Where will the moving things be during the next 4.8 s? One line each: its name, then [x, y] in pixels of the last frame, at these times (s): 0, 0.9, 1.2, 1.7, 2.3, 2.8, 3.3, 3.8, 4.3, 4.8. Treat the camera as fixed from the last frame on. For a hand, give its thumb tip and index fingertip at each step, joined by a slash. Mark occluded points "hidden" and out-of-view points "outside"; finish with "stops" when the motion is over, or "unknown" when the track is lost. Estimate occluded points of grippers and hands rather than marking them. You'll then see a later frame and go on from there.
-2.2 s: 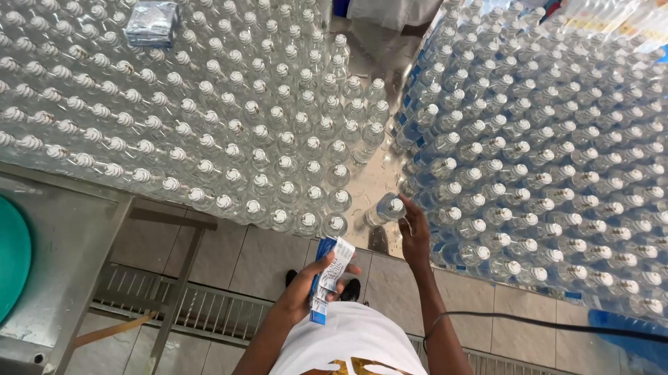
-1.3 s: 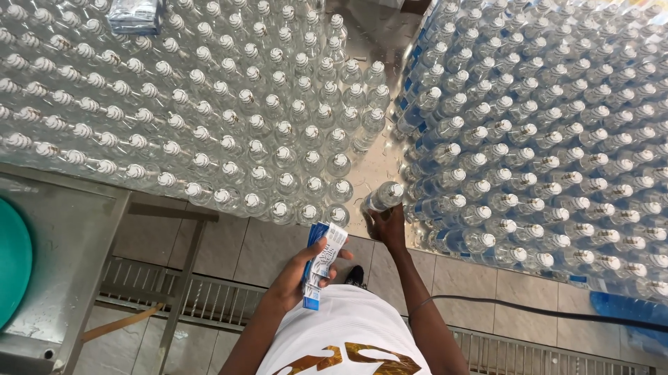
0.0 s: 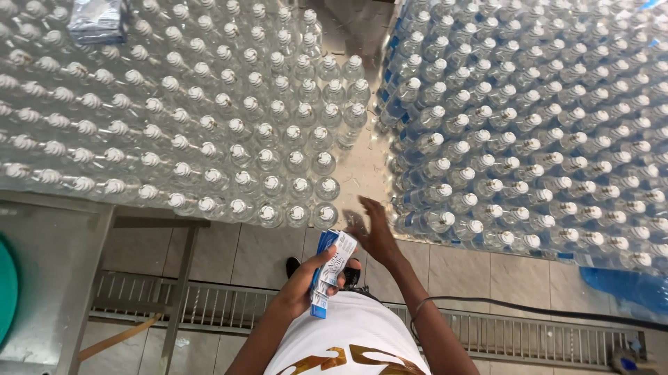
stack of blue and white labels: [330, 271] [336, 267] [340, 266] [338, 263] [328, 260] [328, 262] [323, 262] [313, 261] [285, 265] [277, 272]
clear water bottle with white cap: [325, 216] [372, 199] [372, 198] [372, 198] [372, 198] [369, 198] [367, 196] [363, 189] [377, 133] hidden
clear water bottle with white cap: [353, 121] [353, 121] [353, 121] [353, 121] [353, 121] [353, 121] [353, 121] [353, 121] [353, 121] [358, 144]
blue and white label sleeve: hidden hidden hidden [357, 248] [376, 194] [370, 196] [361, 202] [358, 194] [375, 136] hidden
left hand: [334, 249]/[356, 251] [339, 243]/[360, 251] [346, 243]/[363, 253] [346, 240]/[367, 247] [331, 238]/[351, 236] [332, 240]/[353, 238] [324, 237]/[345, 237] [314, 238]/[338, 236] [284, 242]/[312, 238] [279, 249]/[309, 251]
right hand: [347, 231]/[359, 198] [359, 214]/[395, 189] [358, 255]/[364, 224] [373, 236]/[372, 222] [392, 203]/[390, 189] [359, 209]/[384, 176] [355, 210]/[373, 189] [359, 193]/[370, 168] [371, 136]/[380, 107] [345, 151]/[372, 130]

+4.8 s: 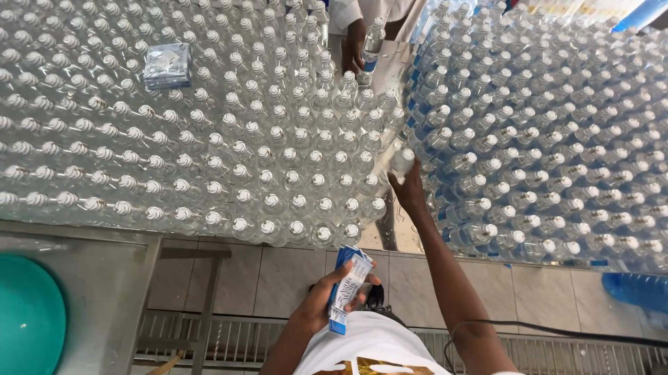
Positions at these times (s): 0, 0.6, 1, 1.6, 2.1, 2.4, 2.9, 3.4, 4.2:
stack of blue and white labels: [349, 286] [382, 286] [408, 278] [422, 276] [401, 272] [382, 273] [367, 263] [360, 252] [362, 250]
clear water bottle with white cap: [400, 166] [415, 200] [415, 200] [415, 200] [415, 200] [415, 200] [415, 200] [416, 199] [407, 202]
blue and white label sleeve: hidden hidden [413, 272] [431, 267] [442, 227] [432, 192] [425, 195] [420, 195] [402, 204]
left hand: [350, 264]/[374, 266] [389, 262]/[405, 276] [418, 245]/[434, 263] [426, 247]/[439, 263] [403, 246]/[417, 248] [383, 250]/[399, 248] [369, 239]/[385, 239] [363, 230]/[379, 230] [364, 225]/[378, 228]
right hand: [388, 173]/[411, 153] [398, 277]/[400, 254] [427, 259]/[425, 244] [441, 262]/[439, 235] [450, 217]/[450, 204] [439, 179]/[438, 171] [435, 186]/[428, 178] [412, 212]/[433, 180] [396, 214]/[413, 196]

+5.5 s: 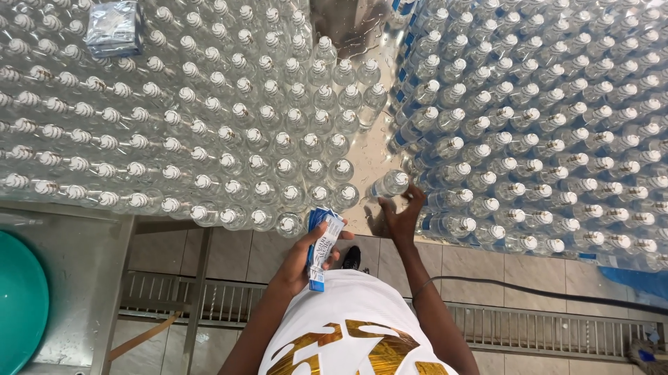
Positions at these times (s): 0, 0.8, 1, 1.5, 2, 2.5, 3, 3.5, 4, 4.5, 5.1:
stack of blue and white labels: [323, 247] [318, 249] [319, 248] [331, 251] [323, 256] [318, 253] [344, 237] [343, 251] [336, 250] stops
clear water bottle with white cap: [389, 186] [390, 185] [390, 185] [388, 182] [399, 137] hidden hidden hidden hidden hidden hidden
clear water bottle with white cap: [374, 101] [374, 101] [374, 101] [374, 101] [374, 101] [374, 135] [380, 179] stops
blue and white label sleeve: [382, 190] [381, 189] [381, 189] [381, 185] [393, 139] hidden hidden hidden hidden hidden hidden
blue and white label sleeve: hidden hidden hidden hidden hidden hidden hidden [353, 243] [378, 222] [388, 181] [386, 176]
left hand: [325, 223]/[345, 222] [322, 225]/[341, 225] [324, 223]/[343, 228] [337, 228]/[358, 228] [327, 234]/[350, 229] [318, 228]/[346, 226] [350, 209]/[378, 218] [356, 226]/[378, 236] [340, 225]/[365, 228] [333, 225]/[356, 228] [336, 222]/[357, 228]
right hand: [379, 199]/[410, 182] [372, 197]/[373, 211] [370, 200]/[371, 215] [394, 193]/[394, 166] [389, 140]/[393, 115] [362, 146]/[388, 122] [389, 209]/[397, 194] [370, 233]/[377, 209] [388, 211]/[383, 199] [404, 170]/[398, 157] [378, 188]/[402, 157]

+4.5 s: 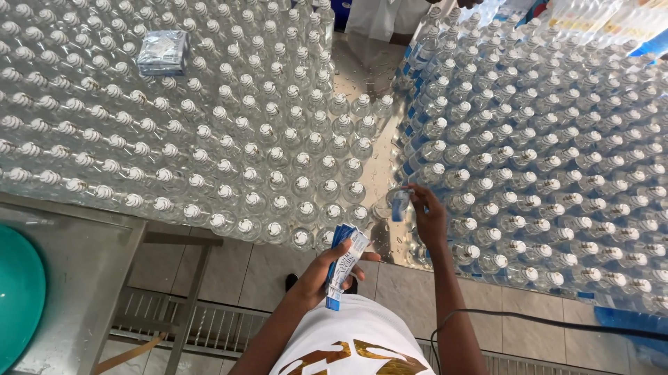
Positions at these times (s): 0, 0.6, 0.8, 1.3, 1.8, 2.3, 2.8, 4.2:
stack of blue and white labels: [343, 265] [346, 263] [343, 263] [339, 267] [343, 268] [346, 266] [330, 266] [356, 264]
clear water bottle with white cap: [392, 202] [394, 203] [392, 204] [392, 204] [393, 202] [423, 205] hidden hidden
clear water bottle with white cap: [356, 216] [356, 216] [356, 216] [356, 216] [356, 216] [356, 216] [358, 220] [383, 214]
blue and white label sleeve: [399, 204] [397, 201] [391, 205] [386, 209] [386, 207] [412, 208] hidden hidden
left hand: [349, 239]/[368, 245] [352, 236]/[369, 245] [352, 237]/[370, 246] [345, 242]/[361, 245] [349, 243]/[364, 246] [352, 241]/[370, 246] [334, 243]/[352, 242] [368, 241]/[387, 244]
right hand: [414, 195]/[410, 183] [389, 211]/[412, 184] [384, 215]/[409, 191] [375, 218]/[393, 200] [374, 212]/[414, 189] [415, 206]/[443, 186] [365, 244]/[366, 208] [380, 243]/[388, 225]

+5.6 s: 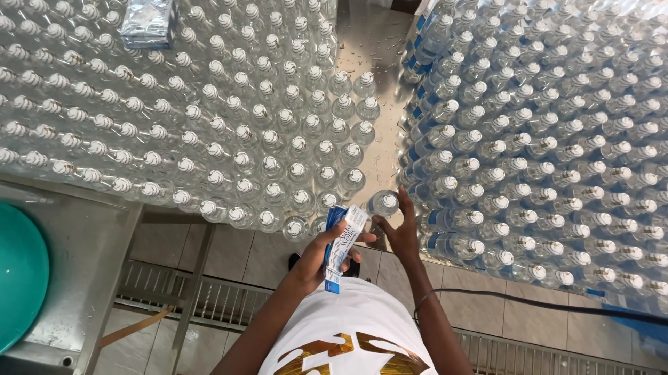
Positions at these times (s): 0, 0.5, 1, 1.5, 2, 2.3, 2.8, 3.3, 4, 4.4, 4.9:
stack of blue and white labels: [341, 246] [331, 250] [331, 246] [346, 252] [327, 255] [321, 259] [339, 259] [347, 263] [334, 258] stops
clear water bottle with white cap: [381, 206] [377, 207] [379, 207] [424, 215] hidden hidden hidden hidden hidden hidden hidden
clear water bottle with white cap: [352, 182] [352, 182] [352, 182] [352, 182] [352, 182] [355, 183] [385, 208] stops
blue and white label sleeve: [383, 204] [371, 212] [372, 211] [414, 216] hidden hidden hidden hidden hidden hidden hidden
blue and white label sleeve: hidden hidden hidden hidden hidden hidden hidden [363, 250] [394, 209] [390, 207] [389, 206]
left hand: [345, 221]/[366, 229] [334, 225]/[354, 230] [335, 222]/[356, 231] [352, 229]/[369, 229] [328, 232]/[349, 231] [322, 235]/[343, 235] [345, 235]/[368, 239] [358, 242]/[380, 242] [339, 234]/[358, 232] [333, 234]/[353, 232] [337, 230]/[357, 238]
right hand: [373, 219]/[402, 187] [362, 218]/[386, 198] [367, 218]/[410, 189] [414, 212]/[444, 196] [360, 207]/[376, 179] [343, 195]/[367, 171] [388, 228]/[403, 213] [380, 241]/[387, 233] [409, 204]/[405, 192] [406, 211]/[401, 196] [377, 220]/[413, 195]

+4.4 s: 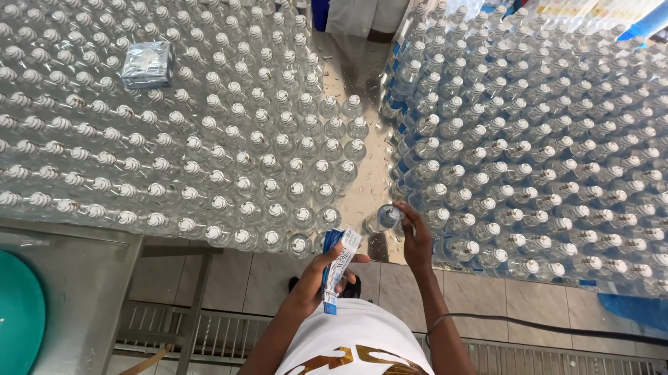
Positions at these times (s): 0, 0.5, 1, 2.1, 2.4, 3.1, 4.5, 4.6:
stack of blue and white labels: [338, 269] [338, 265] [332, 267] [347, 263] [347, 268] [289, 283] [335, 278] [346, 284]
clear water bottle with white cap: [384, 219] [385, 218] [383, 218] [427, 243] [431, 248] stops
clear water bottle with white cap: [327, 243] [327, 243] [327, 243] [327, 243] [327, 243] [329, 247] [372, 228] [372, 228]
blue and white label sleeve: [389, 217] [388, 216] [376, 224] [412, 246] [407, 247] hidden hidden hidden
left hand: [340, 246]/[357, 243] [343, 241]/[362, 248] [334, 242]/[353, 246] [352, 242]/[367, 241] [354, 245]/[369, 245] [283, 261]/[305, 250] [336, 257]/[356, 250] [354, 262]/[367, 277]
right hand: [404, 219]/[398, 206] [378, 230]/[408, 204] [368, 232]/[385, 215] [412, 247]/[438, 231] [414, 244]/[433, 230] [334, 235]/[334, 209] [377, 246]/[390, 227] [366, 267]/[370, 245]

